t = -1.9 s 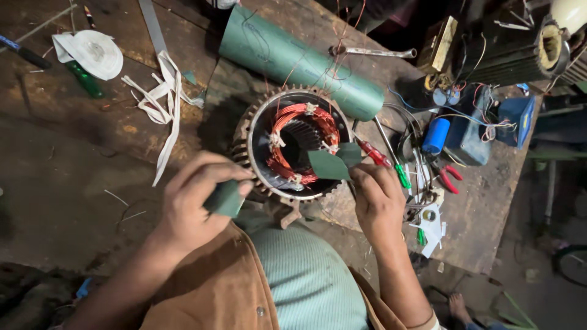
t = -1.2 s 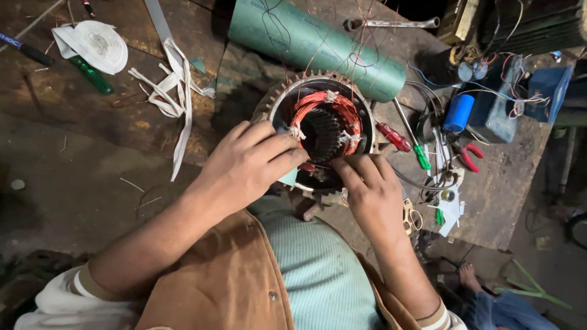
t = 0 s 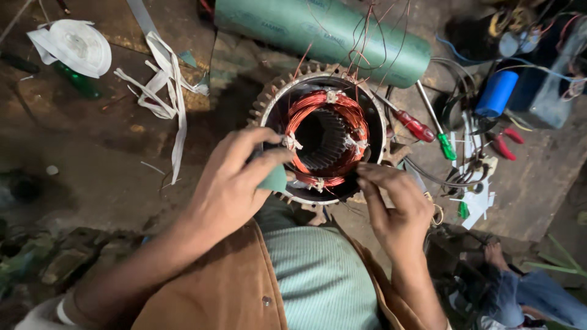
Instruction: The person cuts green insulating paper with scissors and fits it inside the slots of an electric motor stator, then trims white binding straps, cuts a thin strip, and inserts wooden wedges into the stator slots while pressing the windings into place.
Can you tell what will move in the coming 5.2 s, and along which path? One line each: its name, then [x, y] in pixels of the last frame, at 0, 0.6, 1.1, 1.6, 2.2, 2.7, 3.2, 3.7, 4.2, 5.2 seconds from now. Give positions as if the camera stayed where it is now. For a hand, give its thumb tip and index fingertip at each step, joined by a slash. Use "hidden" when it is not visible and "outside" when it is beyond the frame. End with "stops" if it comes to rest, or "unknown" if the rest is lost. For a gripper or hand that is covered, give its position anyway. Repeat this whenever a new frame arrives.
green insulating paper piece: [353, 172] [357, 164] [356, 165] [366, 165] hidden hidden hidden hidden hidden hidden
green insulating paper piece: [273, 179] [264, 169] [264, 169] [258, 171] [250, 171] [264, 186] [264, 182] [313, 170] [361, 158] [491, 120]
left hand: [275, 179]/[287, 152] [279, 168]/[274, 144] [280, 166]/[275, 143] [290, 177]/[281, 149] [299, 195]/[303, 168] [292, 202]/[304, 174] [293, 201]/[308, 174] [304, 282]/[318, 218] [313, 128]/[290, 99] [381, 235]/[393, 223]
right hand: [363, 180]/[365, 176] [347, 173]/[358, 158] [348, 172]/[358, 160] [360, 173]/[366, 157] [369, 167]/[371, 156] [366, 165]/[370, 150] [320, 157]/[332, 106] [334, 217]/[341, 171] [370, 144]/[373, 134] [518, 102]/[520, 107]

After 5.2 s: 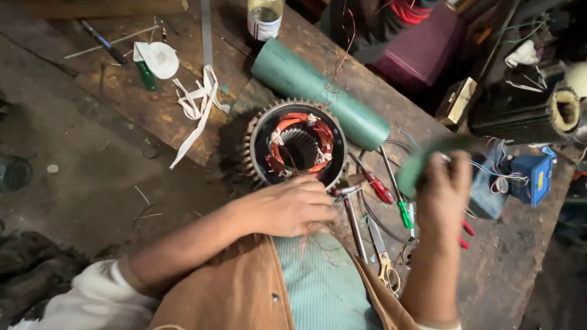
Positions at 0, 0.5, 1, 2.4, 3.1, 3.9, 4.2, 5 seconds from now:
green insulating paper piece: [418, 167] [316, 117] [309, 119] hidden hidden hidden hidden hidden
left hand: [323, 232]/[334, 220] [300, 118]/[305, 105] [285, 117]/[298, 106] [286, 115]/[281, 115] [288, 117]/[281, 117] [286, 121]/[271, 113] [286, 118]/[271, 112] [279, 134]/[281, 114]
right hand: [434, 155]/[436, 159] [331, 129]/[333, 120] [338, 136]/[335, 128] [322, 130]/[314, 119] [324, 131]/[314, 119] [317, 132]/[320, 120] [317, 129]/[322, 121] [334, 141]/[339, 139]

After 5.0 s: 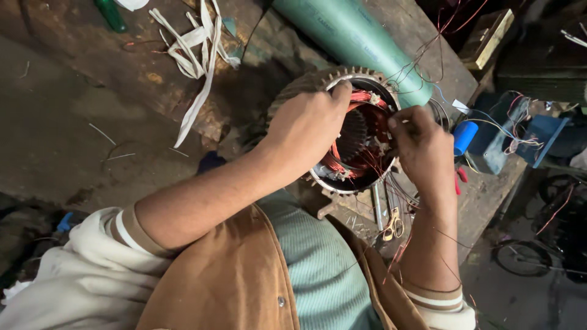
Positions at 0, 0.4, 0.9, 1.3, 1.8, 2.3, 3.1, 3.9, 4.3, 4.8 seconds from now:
brass-handled scissors: [393, 216] [393, 216] [393, 216] [393, 216] [393, 216] [393, 216] [393, 216] [391, 205] [390, 205] [394, 201]
left hand: [335, 117]/[337, 88] [335, 115]/[345, 87] [328, 111]/[343, 101] [336, 113]/[343, 106] [318, 123]/[342, 101] [308, 132]/[334, 103] [389, 136]/[382, 127] [469, 201]/[515, 156] [442, 142]/[467, 89] [401, 157]/[422, 108]
right hand: [393, 122]/[399, 118] [393, 125]/[401, 121] [389, 121]/[396, 121] [384, 121]/[390, 126] [441, 115]/[446, 110] [400, 69]/[433, 31] [419, 160]/[412, 145] [383, 220]/[392, 211] [374, 224]/[381, 216] [382, 212]/[387, 208]

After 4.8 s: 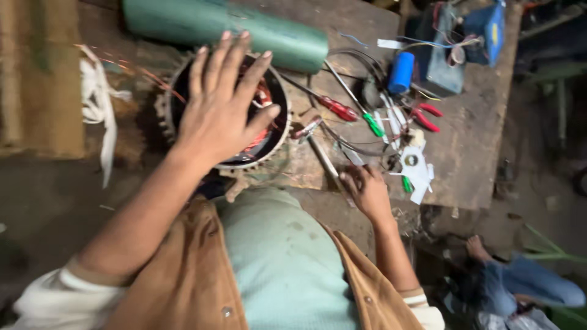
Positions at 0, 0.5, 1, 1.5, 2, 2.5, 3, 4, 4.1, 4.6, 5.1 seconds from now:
brass-handled scissors: [358, 163] [365, 180] [330, 171] [262, 153] [256, 150] [250, 154] [264, 170] [275, 159] [293, 161] [408, 196] [343, 155]
left hand: [277, 108]/[265, 51] [167, 88]/[148, 52] [205, 52]/[199, 26] [227, 108]/[235, 72] [230, 100]/[240, 68] [231, 86]/[240, 71] [220, 110]/[236, 85] [246, 147]/[248, 138] [242, 153]/[244, 139] [237, 181]/[236, 137] [231, 181]/[230, 141]
right hand: [348, 179]/[355, 174] [362, 198]/[369, 193] [443, 262]/[419, 254] [272, 171]/[278, 196] [267, 168]/[270, 194] [259, 173]/[266, 198] [267, 210]/[287, 213] [344, 208]/[345, 204] [364, 220]/[365, 211] [404, 204]/[422, 203] [374, 162]/[378, 156]

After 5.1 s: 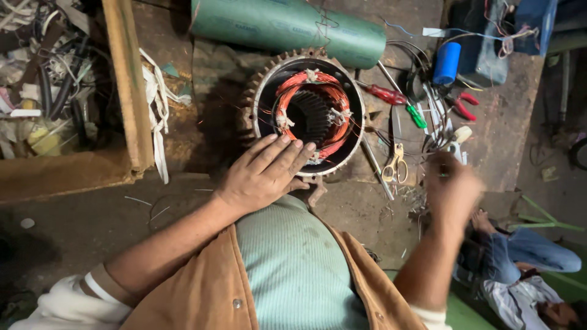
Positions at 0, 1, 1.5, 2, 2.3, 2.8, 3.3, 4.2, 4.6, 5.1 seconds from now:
motor stator with copper windings: [307, 116] [307, 116] [307, 116] [307, 116] [307, 116] [307, 116] [307, 116] [292, 113] [297, 112] [290, 111]
left hand: [306, 184]/[310, 148] [308, 186]/[307, 151] [303, 186]/[299, 146] [303, 185]/[295, 144] [303, 183]/[298, 146] [302, 181]/[303, 148] [304, 157]/[302, 120] [293, 74]/[273, 47] [278, 72]/[262, 46] [273, 75]/[259, 46]
right hand: [431, 158]/[434, 151] [316, 178]/[328, 144] [318, 177]/[334, 141] [317, 176]/[343, 137] [315, 172]/[339, 135] [315, 172]/[326, 144] [340, 139]/[346, 104] [324, 110]/[315, 64] [329, 103]/[328, 72] [326, 103]/[325, 66]

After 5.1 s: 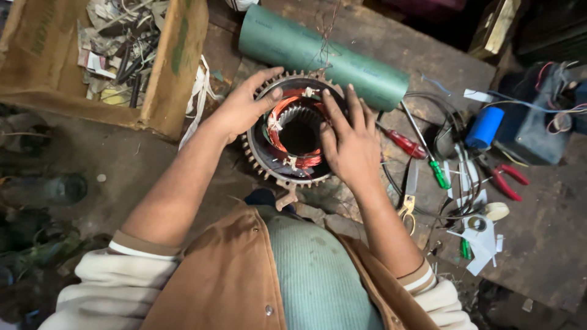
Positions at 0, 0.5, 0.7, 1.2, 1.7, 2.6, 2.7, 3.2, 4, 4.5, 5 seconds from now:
wooden box of scraps: [103, 53] [103, 53] [103, 53] [103, 53] [35, 26] [76, 23] stops
left hand: [285, 92]/[284, 70] [288, 90]/[280, 73] [288, 88]/[281, 70] [206, 132]/[204, 116] [146, 106]/[114, 86] [264, 73]/[284, 73] [285, 56]/[308, 73] [291, 68]/[310, 74] [242, 121]/[245, 103] [268, 181]/[278, 177] [225, 119]/[226, 108]
right hand: [324, 127]/[328, 93] [330, 128]/[337, 99] [329, 130]/[337, 97] [426, 188]/[443, 163] [372, 196]/[393, 180] [279, 224]/[302, 210] [275, 224]/[306, 208] [286, 207]/[323, 197] [384, 130]/[370, 115] [287, 185]/[282, 149] [287, 144]/[332, 149]

